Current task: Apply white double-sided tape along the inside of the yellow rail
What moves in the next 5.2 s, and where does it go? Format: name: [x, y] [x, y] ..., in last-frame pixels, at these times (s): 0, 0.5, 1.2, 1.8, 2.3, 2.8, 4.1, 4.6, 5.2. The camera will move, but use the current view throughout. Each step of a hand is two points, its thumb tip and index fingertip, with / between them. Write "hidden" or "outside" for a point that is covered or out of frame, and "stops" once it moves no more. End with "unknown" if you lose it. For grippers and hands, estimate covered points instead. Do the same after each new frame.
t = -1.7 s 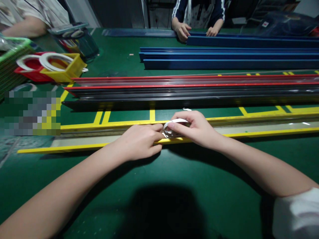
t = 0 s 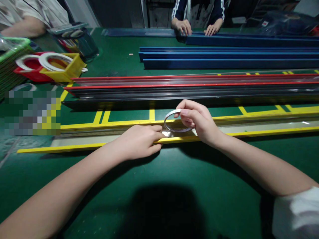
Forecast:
thin white tape roll: [179, 121] [182, 118] [181, 122] [191, 118] [189, 126] [193, 130] [192, 134] stops
long yellow rail: [180, 131] [180, 131] [180, 131] [185, 131] [177, 140] [174, 139] stops
right hand: [179, 111]/[178, 117] [180, 104]/[188, 109] [174, 116]/[183, 112] [185, 107]/[192, 106] [180, 119]/[189, 113] [187, 126]/[195, 121] [191, 124]/[199, 121] stops

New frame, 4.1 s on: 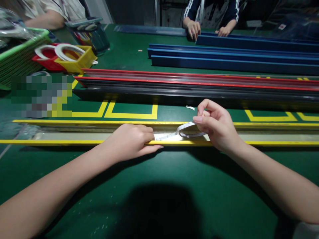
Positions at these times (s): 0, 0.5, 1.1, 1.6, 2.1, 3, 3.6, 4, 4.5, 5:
left hand: [160, 147]/[149, 145] [161, 147]/[150, 146] [161, 147]/[154, 145] [162, 147]/[157, 144] [161, 148]/[159, 144] [162, 147]/[161, 141] [162, 147]/[161, 141] [162, 147]/[162, 141] [162, 147]/[162, 140] [162, 147]/[163, 138]
right hand: [193, 119]/[201, 117] [192, 119]/[201, 118] [191, 119]/[201, 118] [191, 120]/[200, 119] [191, 120]/[199, 119] [191, 120]/[200, 118] [191, 120]/[199, 119] [192, 119]/[200, 119] [191, 120]/[200, 119] [193, 129]/[203, 124]

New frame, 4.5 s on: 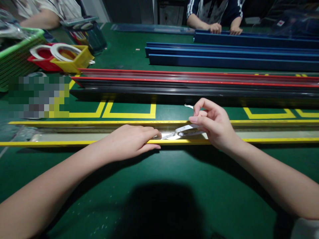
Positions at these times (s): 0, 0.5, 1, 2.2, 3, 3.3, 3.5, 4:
thin white tape roll: [191, 129] [192, 133] [194, 136] [194, 128] [195, 126] [193, 128] [193, 125] [196, 126]
right hand: [189, 119]/[198, 118] [191, 128]/[200, 123] [189, 142]/[196, 130] [185, 131]/[181, 132] [189, 125]/[196, 134] [196, 125]/[192, 129] [195, 118]/[188, 125] [192, 115]/[187, 124]

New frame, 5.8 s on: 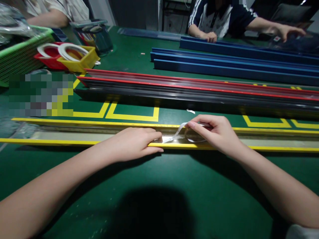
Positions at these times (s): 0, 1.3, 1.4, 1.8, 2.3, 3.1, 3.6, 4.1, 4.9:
thin white tape roll: [198, 131] [196, 133] [199, 138] [200, 140] [197, 140] [196, 140] [197, 139] [196, 139] hidden
right hand: [190, 125]/[187, 129] [184, 135]/[175, 132] [191, 138]/[189, 142] [194, 135]/[198, 142] [191, 141]/[191, 143] [188, 139]/[192, 145] [191, 140]/[188, 142] [191, 139]/[190, 139] [183, 139]/[189, 141]

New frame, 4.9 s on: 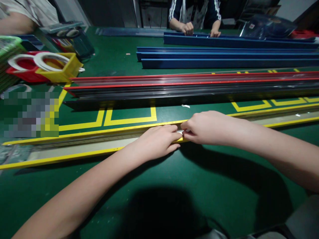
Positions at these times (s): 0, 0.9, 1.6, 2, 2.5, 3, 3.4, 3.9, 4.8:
thin white tape roll: hidden hidden [219, 134] [197, 149] [143, 159] [11, 122] hidden hidden hidden
thick white tape roll: [52, 62] [52, 62] [52, 62] [52, 62] [52, 62] [52, 62] [52, 62] [52, 56] [21, 13]
left hand: [180, 146]/[180, 141] [180, 148]/[181, 138] [181, 147]/[184, 138] [185, 150]/[188, 135] [132, 171]/[131, 171] outside/[20, 138] outside [47, 72]/[53, 69] [51, 44]/[43, 41]
right hand: [183, 133]/[189, 134] [185, 134]/[192, 137] [210, 135]/[212, 135] [203, 166]/[198, 165] [171, 157]/[157, 151] [165, 162]/[153, 152] [164, 160]/[151, 149] [161, 158]/[149, 151] [163, 158]/[152, 151]

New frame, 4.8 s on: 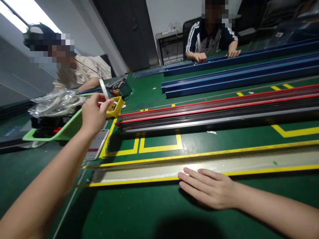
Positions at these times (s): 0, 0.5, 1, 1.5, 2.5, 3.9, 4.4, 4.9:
thick white tape roll: [104, 91] [197, 178] [213, 211] [218, 219] [217, 217] [215, 212] [219, 216] [213, 212]
left hand: [114, 102]/[110, 100] [206, 216]/[198, 191] outside/[214, 219] [199, 203]/[202, 191] [199, 208]/[204, 199] [197, 203]/[201, 192] [202, 212]/[205, 192] [191, 203]/[192, 192]
right hand: [194, 196]/[183, 185] [229, 200]/[205, 176] [228, 198]/[221, 217] [225, 201]/[235, 229] [231, 220]/[208, 226] [231, 213]/[206, 210] [230, 213]/[209, 214] [231, 211]/[217, 223]

